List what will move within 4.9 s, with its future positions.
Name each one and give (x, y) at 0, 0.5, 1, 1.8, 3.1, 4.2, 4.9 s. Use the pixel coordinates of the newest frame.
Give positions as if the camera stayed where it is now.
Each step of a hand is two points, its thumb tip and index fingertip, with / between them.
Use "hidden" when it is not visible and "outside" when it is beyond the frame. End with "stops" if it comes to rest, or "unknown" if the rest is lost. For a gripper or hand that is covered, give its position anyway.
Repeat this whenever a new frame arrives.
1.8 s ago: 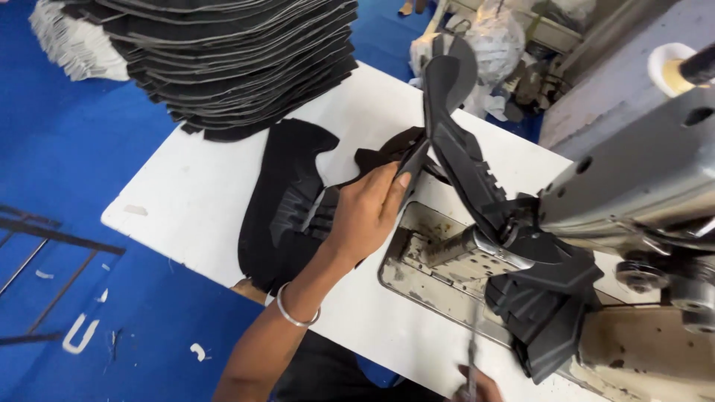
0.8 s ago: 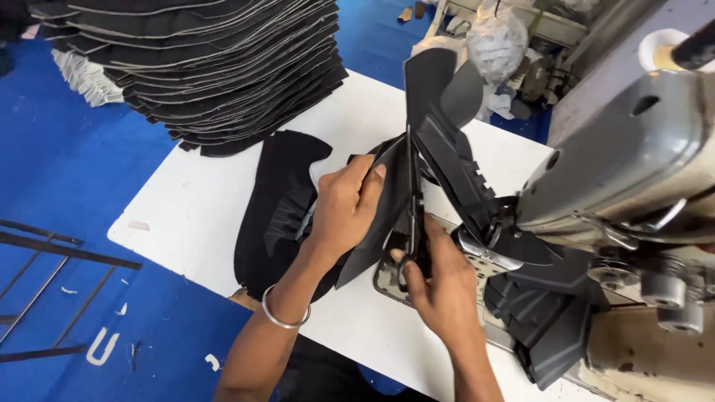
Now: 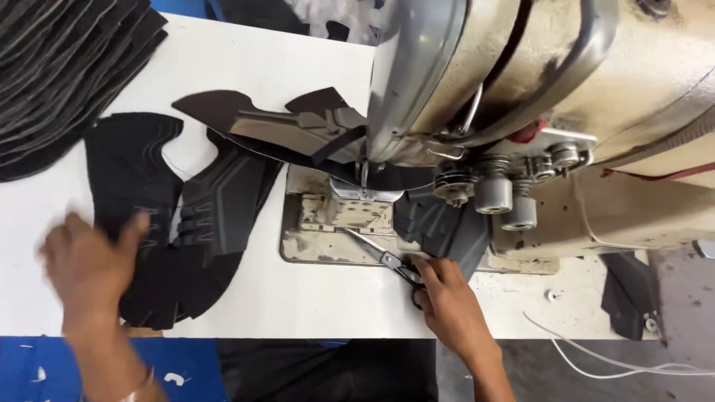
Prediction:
black shoe upper: (177, 223) (205, 215) (217, 251) (225, 288) (416, 299) (401, 298) (399, 252)
dark grey molded overlay panel: hidden hidden (481, 234) (277, 273) (375, 308) (368, 300) (389, 248)
left hand: (146, 221)/(68, 214) (188, 234)/(143, 244) (185, 278)/(135, 256) (195, 320)/(191, 314) (340, 364)/(339, 354) (347, 320)/(337, 318) (385, 242)/(394, 207)
right hand: (428, 291)/(419, 252) (472, 249)/(514, 253) (482, 252)/(514, 245) (305, 277)/(310, 279) (454, 313)/(453, 313) (403, 305)/(406, 302) (461, 240)/(490, 193)

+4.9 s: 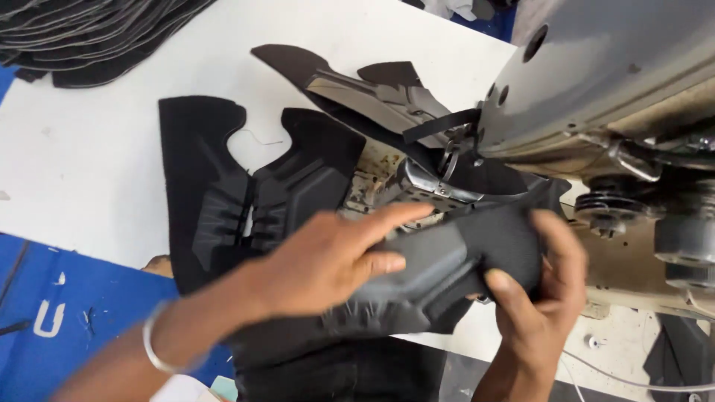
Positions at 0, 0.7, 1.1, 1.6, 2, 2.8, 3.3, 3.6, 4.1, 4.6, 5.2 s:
black-handled metal scissors: (405, 279) (405, 279) (405, 279) (405, 279) (405, 279) (405, 279) (405, 279) (428, 276) (327, 152) (385, 245) (406, 268)
black shoe upper: (374, 109) (374, 109) (374, 109) (374, 109) (374, 109) (374, 109) (374, 109) (292, 63) (307, 28) hidden hidden
black shoe upper: (419, 274) (358, 191) (378, 217) (393, 233) (426, 227) (476, 205) (463, 181) (380, 87) stops
dark grey molded overlay panel: (408, 268) (361, 164) (386, 197) (400, 209) (428, 187) (432, 143) (416, 92) (363, 92) stops
left hand: (402, 253)/(422, 211) (395, 155)/(434, 145) (402, 196)/(435, 166) (410, 171)/(422, 139) (429, 155)/(429, 120) (417, 193)/(420, 164) (416, 155)/(426, 126) (308, 116)/(245, 48) (290, 120)/(278, 85) unknown
right hand: (494, 266)/(542, 217) (445, 232)/(465, 196) (490, 188)/(491, 176) (514, 153)/(506, 158) (457, 320)/(491, 279) (513, 269)/(556, 234) (538, 234)/(557, 218) (453, 324)/(468, 279) (352, 220)/(332, 173) (402, 290)/(404, 246) (511, 253)/(552, 257)

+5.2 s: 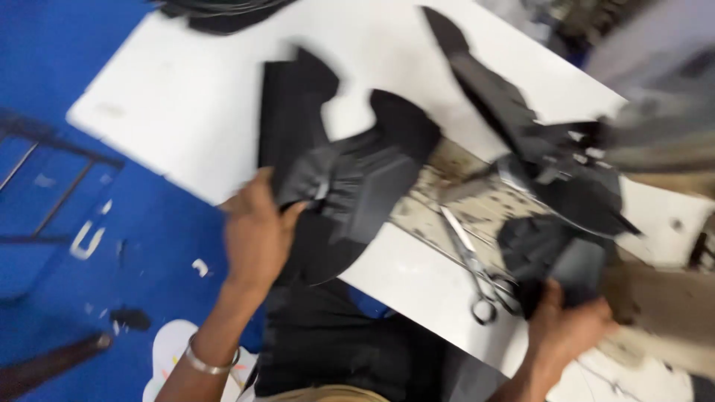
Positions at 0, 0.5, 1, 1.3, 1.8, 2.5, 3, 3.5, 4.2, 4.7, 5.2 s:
black shoe upper: (324, 190) (337, 197) (325, 194) (337, 209) (483, 293) (465, 289) (487, 319) (442, 233) (454, 245) (476, 238) (540, 267)
dark grey molded overlay panel: (578, 268) (391, 217) (273, 184) (294, 193) (457, 286) (444, 274) (486, 298) (485, 205) (489, 219) (509, 212) (538, 207)
left hand: (303, 204)/(261, 170) (275, 222)/(264, 211) (264, 227)/(265, 230) (281, 240)/(284, 229) (401, 317)/(394, 310) (408, 300)/(396, 294) (461, 288)/(460, 260) (505, 203)/(543, 194) (499, 208)/(518, 187) (527, 167)/(541, 137) (533, 173)/(533, 163)
right hand: (551, 286)/(593, 299) (416, 246)/(418, 253) (295, 199)/(294, 202) (346, 201)/(361, 170) (507, 319)/(504, 300) (465, 300)/(484, 325) (535, 332)/(580, 307) (537, 283)/(546, 262) (587, 221)/(588, 204) (574, 262)/(601, 249) (533, 367)/(626, 373)

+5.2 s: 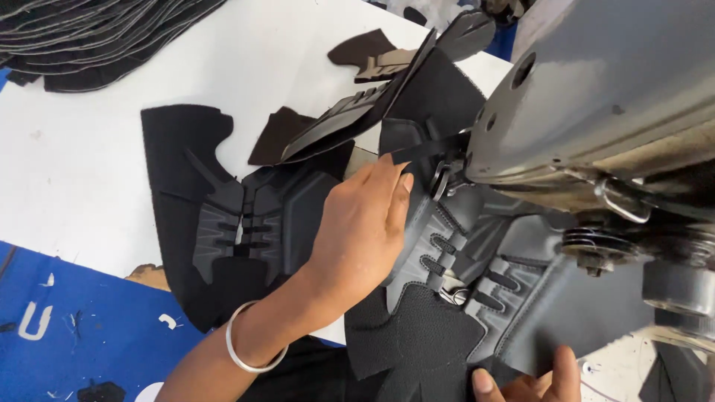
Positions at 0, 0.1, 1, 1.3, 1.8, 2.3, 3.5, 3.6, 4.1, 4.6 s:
black-handled metal scissors: (427, 315) (427, 315) (427, 315) (427, 315) (427, 315) (427, 315) (427, 315) (427, 315) (398, 284) (313, 163)
black shoe upper: (352, 114) (352, 114) (352, 114) (352, 114) (352, 114) (352, 114) (352, 114) (352, 114) (240, 28) (242, 42)
black shoe upper: (452, 268) (452, 270) (433, 269) (431, 264) (428, 267) (451, 251) (440, 206) (396, 152) stops
dark grey molded overlay panel: (335, 123) (335, 123) (335, 123) (335, 123) (335, 123) (335, 123) (335, 123) (335, 123) (211, 74) (233, 75)
dark grey molded overlay panel: (419, 218) (420, 220) (409, 219) (411, 215) (406, 219) (392, 213) (371, 121) (309, 133) stops
left hand: (408, 182)/(407, 171) (409, 184)/(403, 179) (409, 182)/(411, 164) (409, 176)/(416, 152) (407, 176)/(398, 172) (388, 199)/(377, 155) (403, 171)/(421, 141) (370, 168)/(370, 121) (243, 141)/(220, 103) (263, 127)/(242, 86)
right hand: (482, 364)/(567, 347) (480, 363)/(554, 344) (430, 354)/(444, 336) (420, 353)/(432, 335) (421, 354)/(434, 334) (478, 325)/(528, 290) (502, 247)/(537, 211) (497, 265)/(523, 247) (424, 329)/(420, 291) (368, 236)/(316, 186)

